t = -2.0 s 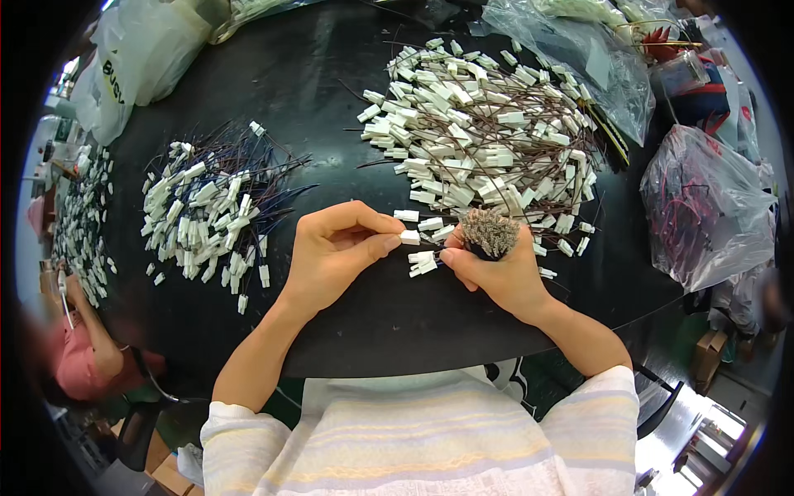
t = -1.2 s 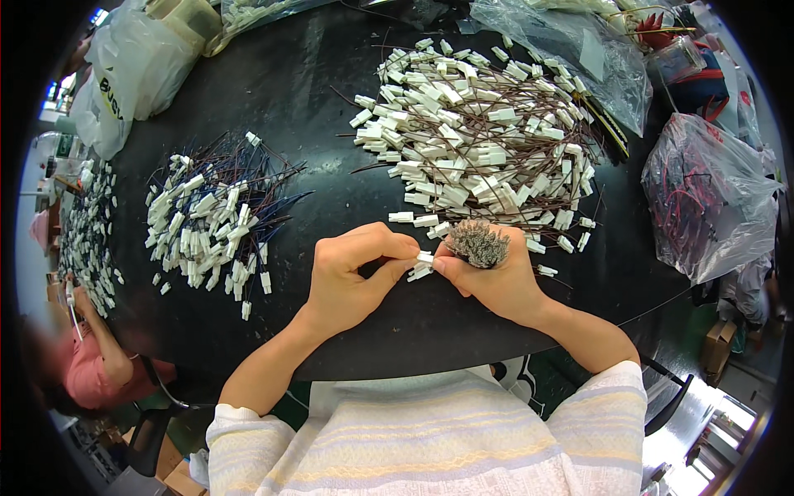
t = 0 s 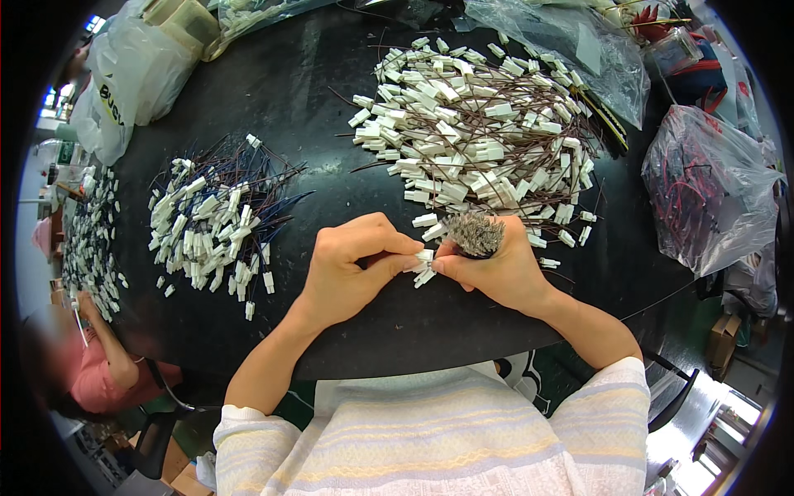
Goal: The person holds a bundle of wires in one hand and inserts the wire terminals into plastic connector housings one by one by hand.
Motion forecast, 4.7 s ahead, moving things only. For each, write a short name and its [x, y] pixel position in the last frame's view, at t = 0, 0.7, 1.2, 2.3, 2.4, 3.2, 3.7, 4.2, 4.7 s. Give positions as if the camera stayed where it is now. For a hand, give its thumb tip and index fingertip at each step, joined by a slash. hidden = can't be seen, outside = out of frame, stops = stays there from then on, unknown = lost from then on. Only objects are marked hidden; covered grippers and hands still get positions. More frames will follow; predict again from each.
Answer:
white connector with brown wire: [424, 219] [424, 219] [413, 232] hidden hidden hidden hidden hidden hidden
white connector with brown wire: [433, 232] [433, 232] [433, 232] [433, 232] [425, 247] [411, 245] [416, 254] [426, 253] [415, 250]
left hand: [411, 257]/[413, 244] [416, 227]/[413, 212] [407, 236]/[409, 223] [413, 229]/[415, 197] [431, 252]/[434, 232] [406, 248]/[409, 235] [406, 254]/[413, 243] [413, 252]/[416, 244] [406, 190]/[407, 176]
right hand: [439, 261]/[445, 262] [448, 255]/[444, 251] [440, 247]/[447, 245] [447, 258]/[451, 248] [446, 272]/[450, 260] [441, 268]/[445, 278] [441, 258]/[440, 257] [440, 257]/[441, 255] [448, 242]/[447, 238]

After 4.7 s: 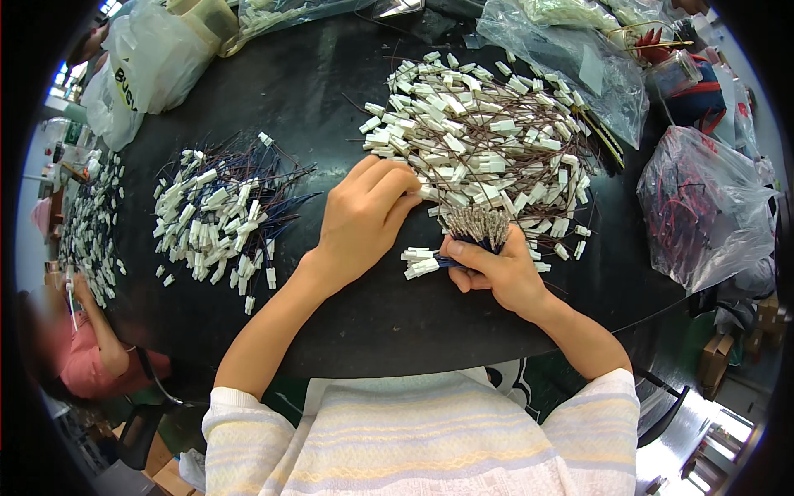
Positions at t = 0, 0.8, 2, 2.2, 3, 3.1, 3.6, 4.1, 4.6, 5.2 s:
bundle of blue wires with metal terminals: [475, 228] [474, 232] [458, 250] [458, 251] [463, 243] [460, 251] [460, 254] [464, 239] [459, 246] [466, 237]
white connector with brown wire: [428, 193] [419, 249] [417, 274] [417, 273] hidden hidden hidden hidden hidden hidden
white connector with brown wire: hidden [381, 289] [398, 241] [400, 248] [411, 257] [416, 263] [417, 266] [419, 256] [415, 265] hidden
white connector with brown wire: hidden hidden hidden hidden hidden hidden hidden [403, 223] [406, 240] [410, 247]
left hand: [412, 196]/[415, 183] [407, 247]/[411, 241] [393, 253]/[398, 236] [396, 256]/[404, 238] [398, 262]/[408, 244] [404, 267]/[413, 253] [401, 223]/[416, 205] [390, 232]/[390, 224] [391, 250]/[394, 237] [391, 254]/[398, 244]
right hand: [450, 248]/[449, 245] [444, 255]/[444, 253] [437, 271]/[442, 283] [436, 273]/[434, 275] [438, 263]/[437, 268] [438, 271]/[438, 276] [438, 275]/[443, 282] [440, 264]/[438, 266] [435, 268]/[436, 274] [446, 261]/[442, 260]

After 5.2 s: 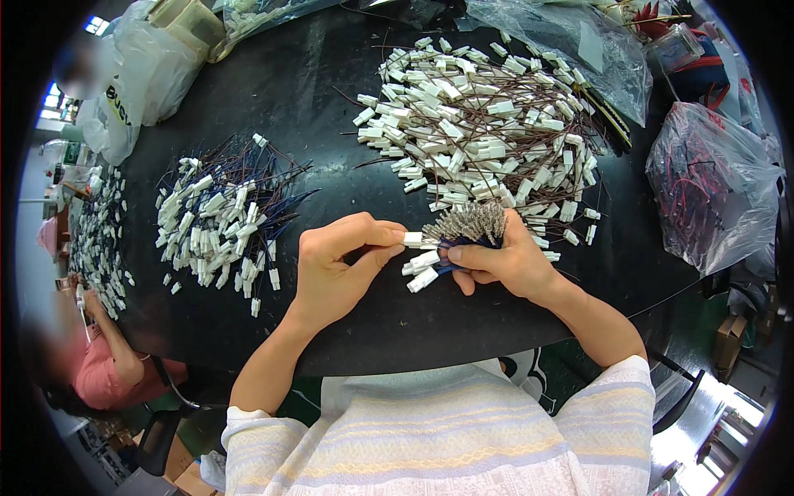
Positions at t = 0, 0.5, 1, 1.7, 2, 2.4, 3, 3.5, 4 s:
bundle of blue wires with metal terminals: [469, 227] [466, 234] [469, 230] [460, 242] [455, 253] [461, 243] [454, 250] [460, 240] [474, 222]
white connector with brown wire: [412, 239] [402, 243] [406, 250] [415, 262] [416, 269] [422, 263] hidden hidden hidden
left hand: [394, 248]/[399, 237] [390, 247]/[392, 240] [395, 253]/[397, 245] [397, 262]/[400, 255] [403, 270]/[403, 265] [416, 265]/[417, 255] [421, 274]/[418, 265] [417, 262]/[420, 258] [427, 257]/[428, 226]
right hand: [450, 252]/[445, 251] [445, 259]/[439, 259] [449, 257]/[444, 257] [445, 269]/[444, 275] [442, 278]/[444, 282] [446, 274]/[451, 282] [444, 278]/[454, 288] [442, 272]/[449, 276] [441, 241]/[435, 247]

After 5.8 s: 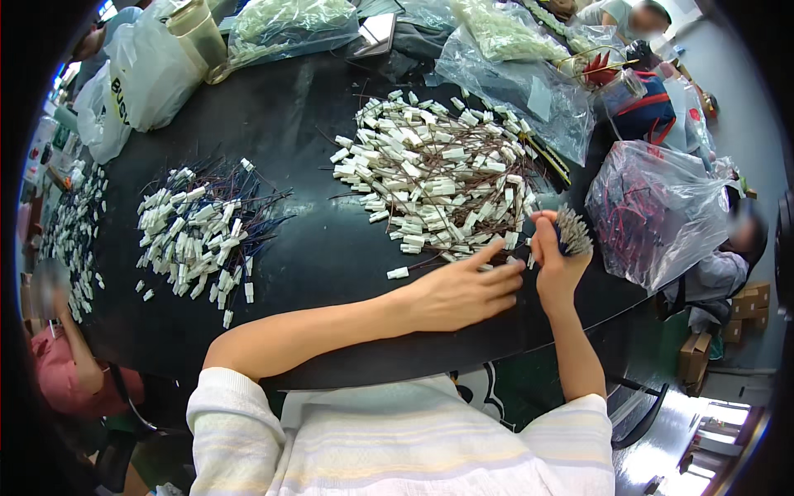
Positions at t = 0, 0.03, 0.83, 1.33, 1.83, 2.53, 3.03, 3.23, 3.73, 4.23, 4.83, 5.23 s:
bundle of blue wires with metal terminals: [571, 233] [570, 236] [449, 272] [424, 285] [418, 289] [421, 265] [422, 249] [420, 250] [423, 251] [423, 251] [418, 249] [426, 247]
white connector with brown wire: [397, 273] [397, 273] [348, 263] [363, 279] [379, 282] [380, 281] [376, 275] [374, 279] [375, 290] stops
white connector with brown wire: hidden hidden [349, 228] [349, 228] [349, 228] [361, 238] [366, 254] [368, 258] [381, 272] [384, 263] [378, 262] [379, 272]
white connector with brown wire: hidden hidden [344, 218] [344, 218] [344, 218] [344, 218] [344, 218] [344, 218] [344, 218] [351, 227] [365, 250] [376, 259]
left hand: [480, 307]/[506, 292] [484, 297]/[511, 283] [341, 270]/[343, 253] [354, 281]/[352, 271] [372, 284]/[370, 276] [352, 245]/[353, 236] [353, 261]/[356, 254] [354, 267]/[356, 258] [366, 283]/[369, 273] [339, 231]/[341, 223] [354, 257]/[354, 246] [362, 264]/[367, 255]
right hand: [542, 220]/[536, 217] [541, 223]/[536, 220] [414, 271]/[421, 269] [396, 283]/[403, 276] [395, 291]/[395, 277] [397, 277]/[405, 269] [400, 269]/[403, 267] [399, 274]/[401, 270] [399, 271]/[399, 268] stops

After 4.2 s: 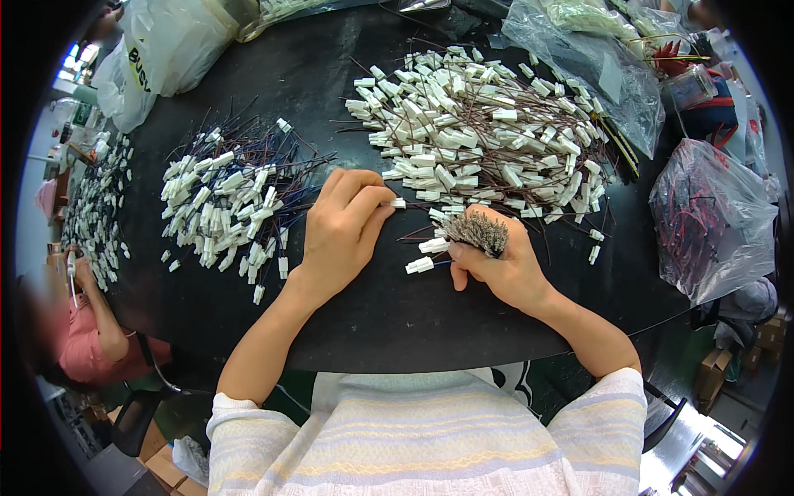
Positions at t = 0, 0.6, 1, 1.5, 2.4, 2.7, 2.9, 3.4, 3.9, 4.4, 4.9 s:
bundle of blue wires with metal terminals: [478, 234] [472, 232] [481, 231] [468, 239] [473, 235] [467, 240] [469, 240] [474, 240] [475, 244] [470, 239] [510, 230]
white connector with brown wire: [397, 202] [413, 230] [425, 242] [416, 254] hidden hidden hidden hidden hidden hidden hidden
white connector with brown wire: hidden [392, 175] [392, 175] [390, 175] [411, 238] [411, 241] [415, 244] [418, 253] [429, 255] [417, 251] hidden
left hand: [383, 205]/[385, 196] [398, 235]/[399, 224] [408, 244]/[414, 235] [378, 191]/[384, 171] [394, 236]/[396, 235] [397, 238]/[399, 237] [401, 244]/[403, 238] [404, 252]/[407, 247] [413, 257]/[417, 254] [403, 258]/[406, 245] [254, 177]/[259, 171]
right hand: [452, 249]/[455, 250] [448, 250]/[451, 251] [452, 250]/[455, 251] [445, 256]/[449, 259] [447, 259]/[447, 250] [445, 265]/[444, 254] [448, 264]/[444, 252] [449, 261]/[447, 257] [444, 262]/[445, 259] [442, 255]/[441, 253] [474, 237]/[463, 232]

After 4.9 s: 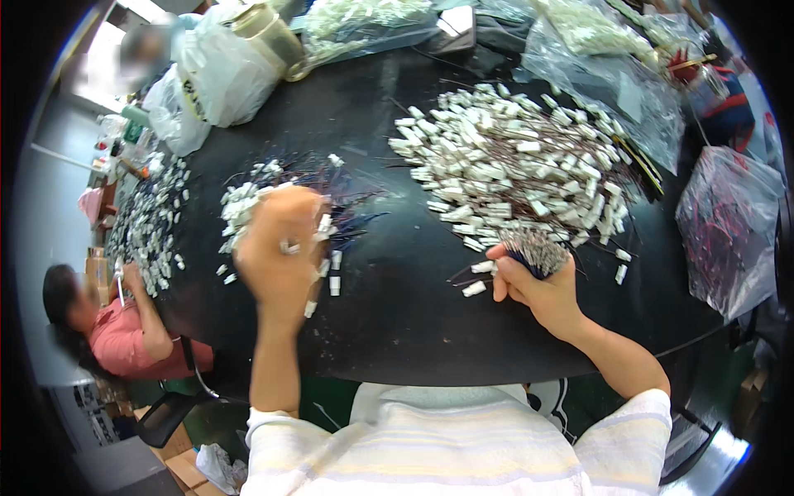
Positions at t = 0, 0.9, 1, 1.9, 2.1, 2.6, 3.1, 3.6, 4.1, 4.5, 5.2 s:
bundle of blue wires with metal terminals: [535, 253] [524, 270] [523, 268] [518, 291] [512, 299] [531, 263] [524, 270] [553, 237] [530, 259] [519, 271] [517, 274]
white connector with brown wire: [474, 289] [474, 289] [473, 289] [460, 279] [467, 284] [477, 261] [464, 272] hidden hidden hidden hidden
white connector with brown wire: hidden hidden hidden hidden hidden hidden hidden [472, 262] [455, 268] [460, 274] [474, 289]
left hand: [307, 206]/[311, 201] [455, 291]/[452, 280] [465, 298]/[466, 288] [450, 287]/[455, 279] [458, 290]/[460, 282] [410, 208]/[413, 195] [473, 279]/[477, 261] [377, 233]/[366, 212] [455, 277]/[452, 261] [460, 284]/[459, 267] [466, 295]/[470, 282]
right hand: [502, 261]/[493, 256] [495, 281]/[499, 275] [496, 278]/[499, 274] [494, 294]/[498, 284] [489, 300]/[492, 284] [499, 275]/[498, 269] [490, 276]/[487, 272] [526, 243]/[519, 244] [504, 270]/[499, 265] [492, 287]/[496, 277] [487, 293]/[493, 290]

